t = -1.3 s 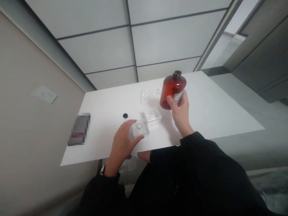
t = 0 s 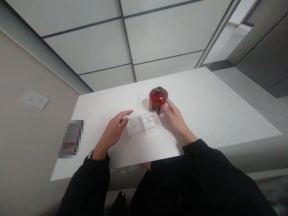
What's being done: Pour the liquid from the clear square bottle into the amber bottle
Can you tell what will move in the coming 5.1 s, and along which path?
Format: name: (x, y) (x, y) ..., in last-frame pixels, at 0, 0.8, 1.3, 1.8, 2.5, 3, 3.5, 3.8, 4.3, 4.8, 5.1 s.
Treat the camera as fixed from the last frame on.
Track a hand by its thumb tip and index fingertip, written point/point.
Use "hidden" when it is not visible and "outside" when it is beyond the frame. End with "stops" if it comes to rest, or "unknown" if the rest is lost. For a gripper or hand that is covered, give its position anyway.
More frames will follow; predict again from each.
amber bottle: (158, 100) (152, 101) (151, 102) (149, 105) (146, 109) (146, 108) (147, 107) (148, 106) (149, 107) (154, 113) (154, 115)
clear square bottle: (151, 122) (152, 122) (157, 126) (158, 126) (158, 126) (158, 127) (159, 126) (163, 122) (171, 111) (177, 98) (175, 94)
clear square bottle: (135, 126) (137, 127) (140, 130) stops
left hand: (128, 118)/(132, 113) (139, 119)/(146, 116) (139, 123)/(152, 119) (141, 126)/(154, 120) (135, 114)/(137, 102) (136, 117)/(138, 102) (137, 118)/(140, 103) (136, 118)/(138, 101) (145, 106)/(147, 94) (150, 113)/(154, 100) (152, 116)/(155, 102)
right hand: (163, 105)/(161, 95) (165, 106)/(160, 102) (171, 104)/(160, 95) (168, 103)/(154, 96) (171, 105)/(156, 104) (158, 140)/(157, 116) (156, 136)/(159, 117) (159, 133)/(164, 113) (164, 124)/(175, 102) (169, 111)/(182, 87) (168, 107)/(180, 84)

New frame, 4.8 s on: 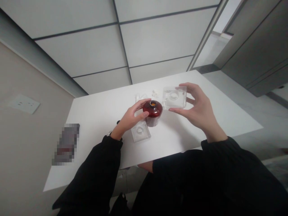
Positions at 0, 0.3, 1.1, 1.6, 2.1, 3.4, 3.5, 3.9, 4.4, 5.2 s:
amber bottle: (153, 113) (153, 114) (157, 119) stops
left hand: (150, 112)/(152, 100) (151, 115)/(153, 102) (135, 99)/(146, 101) (133, 98)/(142, 100) stops
right hand: (167, 110)/(178, 87) (166, 106)/(176, 84) (167, 110)/(180, 86) (169, 109)/(179, 87) (172, 107)/(177, 88) (174, 104)/(174, 91) stops

